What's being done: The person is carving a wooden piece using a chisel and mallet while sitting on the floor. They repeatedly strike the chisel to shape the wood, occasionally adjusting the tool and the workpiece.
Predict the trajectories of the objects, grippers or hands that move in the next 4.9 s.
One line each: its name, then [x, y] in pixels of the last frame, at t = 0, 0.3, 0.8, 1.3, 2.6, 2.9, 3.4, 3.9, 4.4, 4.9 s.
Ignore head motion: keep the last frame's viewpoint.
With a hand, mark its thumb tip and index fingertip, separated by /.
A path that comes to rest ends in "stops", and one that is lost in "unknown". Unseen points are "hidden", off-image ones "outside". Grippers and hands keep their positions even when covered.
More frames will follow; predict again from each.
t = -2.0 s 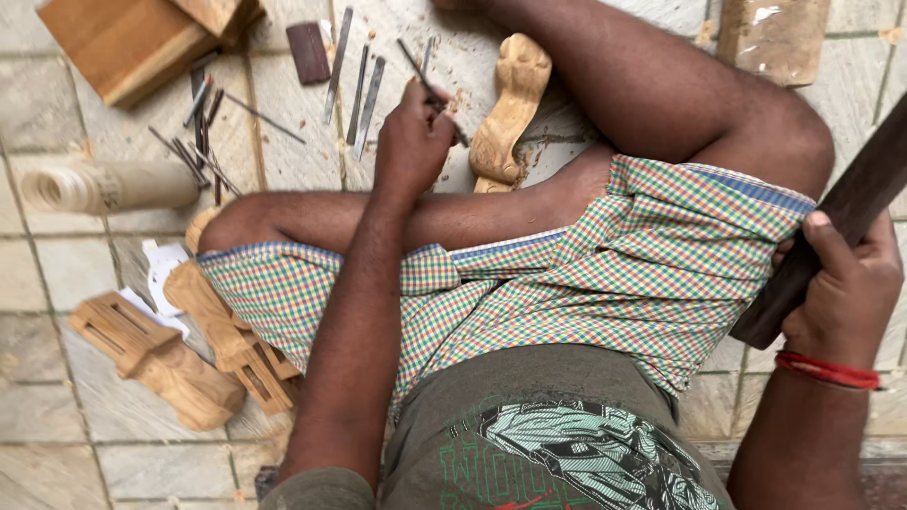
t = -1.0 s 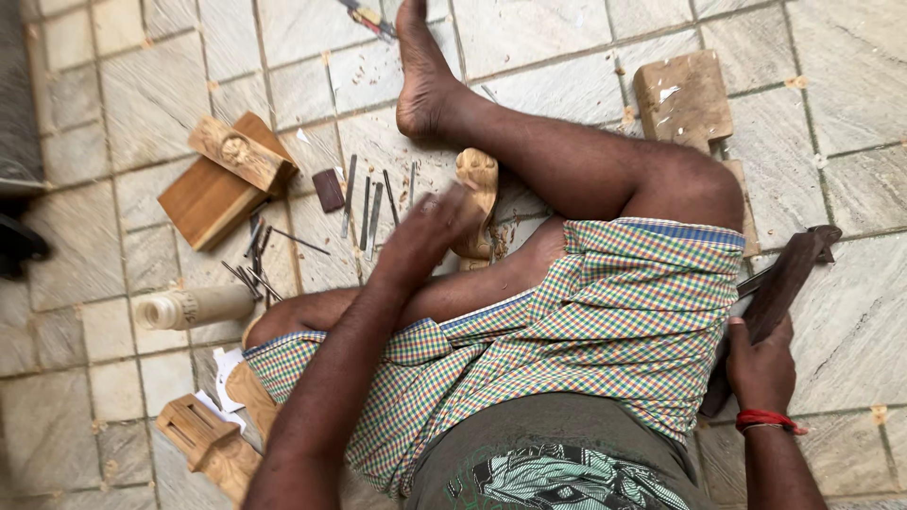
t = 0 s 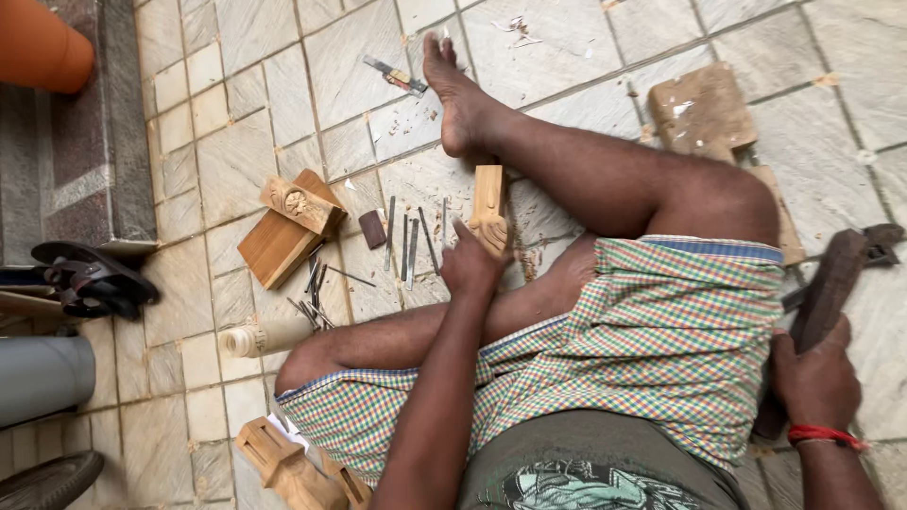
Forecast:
dark wooden mallet: [815, 326] [798, 312] [815, 298] hidden [769, 300] [716, 232] [655, 199] hidden hidden hidden
thin dark metal chisel: [428, 241] [428, 241] [428, 241] [387, 219] [400, 206] [408, 206] [419, 211] [424, 210] stops
left hand: [518, 253]/[461, 235] [507, 265]/[476, 268] [433, 254]/[432, 256] [415, 239]/[398, 239] [448, 207]/[438, 198] [449, 205]/[439, 196] [452, 203]/[448, 213] [456, 205]/[447, 208] [457, 206]/[451, 212] [458, 206]/[452, 215]
right hand: [775, 330]/[843, 317] [764, 327]/[820, 312] [792, 342]/[822, 315] [751, 325]/[790, 310] [728, 293]/[745, 281] [697, 282]/[737, 252] [640, 215]/[639, 233] [512, 185]/[525, 177] stops

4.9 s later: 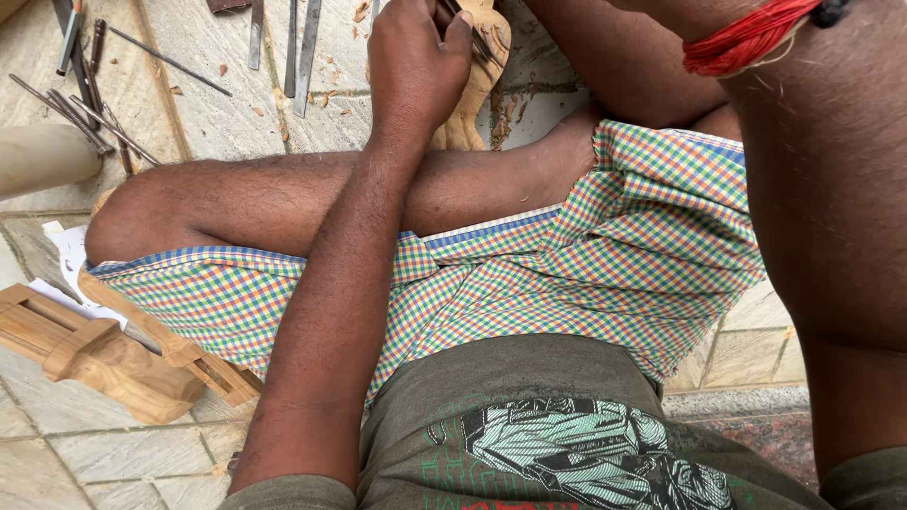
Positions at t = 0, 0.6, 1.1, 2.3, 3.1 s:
left hand: [461, 20]/[449, 36] [462, 13]/[449, 23] [466, 18]/[445, 13] [467, 21]/[452, 30] [472, 17]/[451, 21]
right hand: [635, 32]/[643, 15] [611, 36]/[619, 19] [598, 36]/[608, 18] unknown

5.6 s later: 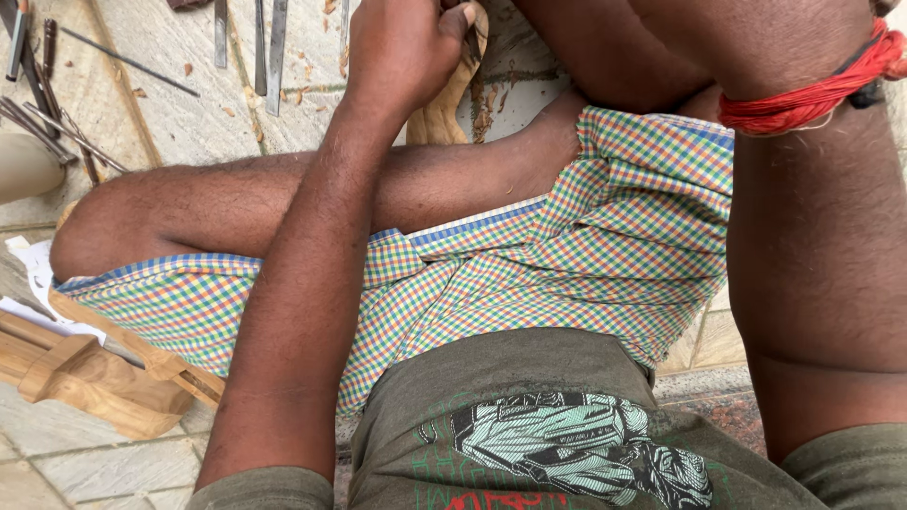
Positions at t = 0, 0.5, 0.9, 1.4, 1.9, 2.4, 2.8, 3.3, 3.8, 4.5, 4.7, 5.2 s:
dark wooden mallet: hidden hidden hidden [894, 186] [798, 239] [806, 305] [799, 405] [799, 405] [783, 263] outside [758, 224] [559, 114]
thin dark metal chisel: [469, 31] [421, 40] [381, 47] [327, 57] [297, 73] [330, 113] [330, 113] [330, 113] [330, 113] outside outside outside
small reddish-brown sharpening stone: [188, 3] [188, 3] [188, 3] [188, 3] [188, 3] [188, 3] outside [204, 23] [180, 16] stops

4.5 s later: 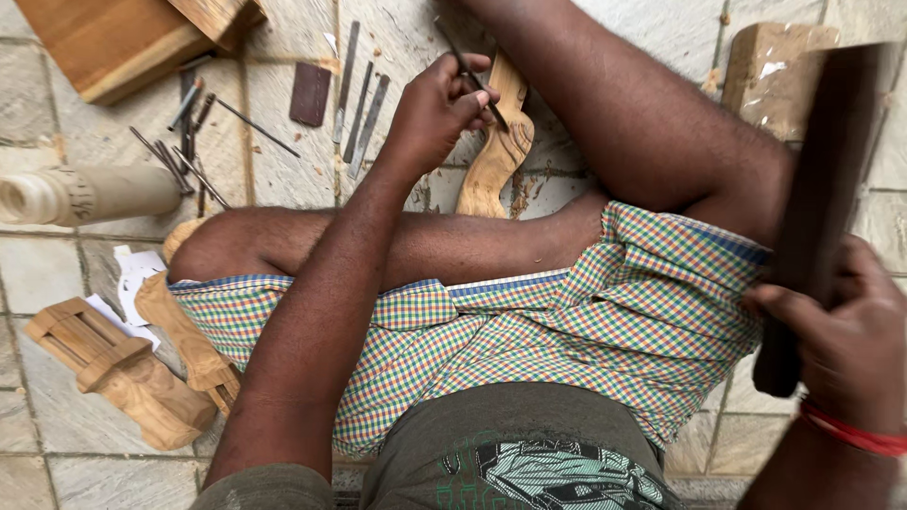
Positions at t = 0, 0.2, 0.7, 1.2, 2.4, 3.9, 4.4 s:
dark wooden mallet: [818, 213] [710, 202] [604, 109] [591, 37] [597, 53] [585, 128] [625, 104]
thin dark metal chisel: [472, 74] [485, 77] [486, 76] [491, 72] [507, 87] [523, 102] [533, 91]
left hand: [482, 90]/[480, 60] [492, 86]/[485, 66] [493, 83]/[488, 55] [498, 81]/[493, 58] [515, 89]/[511, 83] [525, 114]/[527, 110] [523, 115]/[524, 112]
right hand: [770, 297]/[796, 260] [711, 287]/[744, 236] [637, 220]/[690, 133] [630, 93]/[640, 49] [659, 88]/[684, 77] [617, 189]/[676, 114] [618, 191]/[678, 120]

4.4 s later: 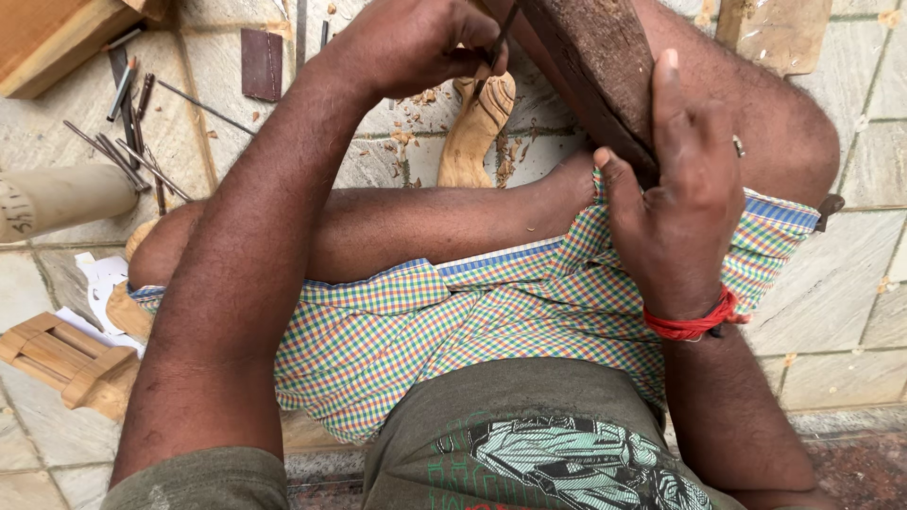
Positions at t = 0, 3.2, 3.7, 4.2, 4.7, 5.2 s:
dark wooden mallet: [602, 71] hidden [631, 82] [644, 102] [623, 107] [683, 144]
thin dark metal chisel: [499, 42] [488, 52] [496, 53] [505, 57] [515, 55] [455, 51]
left hand: [493, 69]/[494, 65] [489, 55]/[484, 45] [496, 62]/[492, 40] [501, 64]/[502, 53] [499, 75]/[497, 64] [457, 60]/[439, 35]

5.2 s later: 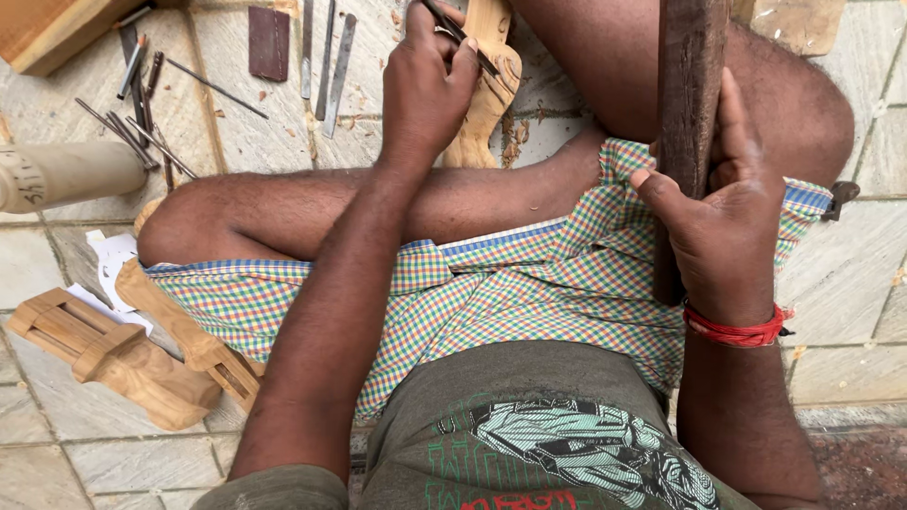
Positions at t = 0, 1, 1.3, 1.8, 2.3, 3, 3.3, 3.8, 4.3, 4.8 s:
dark wooden mallet: [689, 127] [567, 47] [579, 25] hidden hidden [628, 90] [635, 99] [607, 87] [696, 103] [627, 85]
thin dark metal chisel: [461, 35] [467, 40] [472, 44] [483, 47] [496, 45] [512, 50] [522, 54] [522, 65] [481, 37] [483, 41]
left hand: [462, 44]/[444, 20] [476, 55]/[457, 22] [478, 55]/[462, 29] [486, 55]/[471, 41] [498, 58]/[492, 37] [498, 62]/[503, 34] [506, 66]/[508, 52] [508, 71]/[510, 60] [486, 50]/[477, 20] [494, 59]/[482, 29]
right hand: [637, 173]/[715, 72] [573, 109]/[601, 14] [582, 53]/[580, 14] unknown

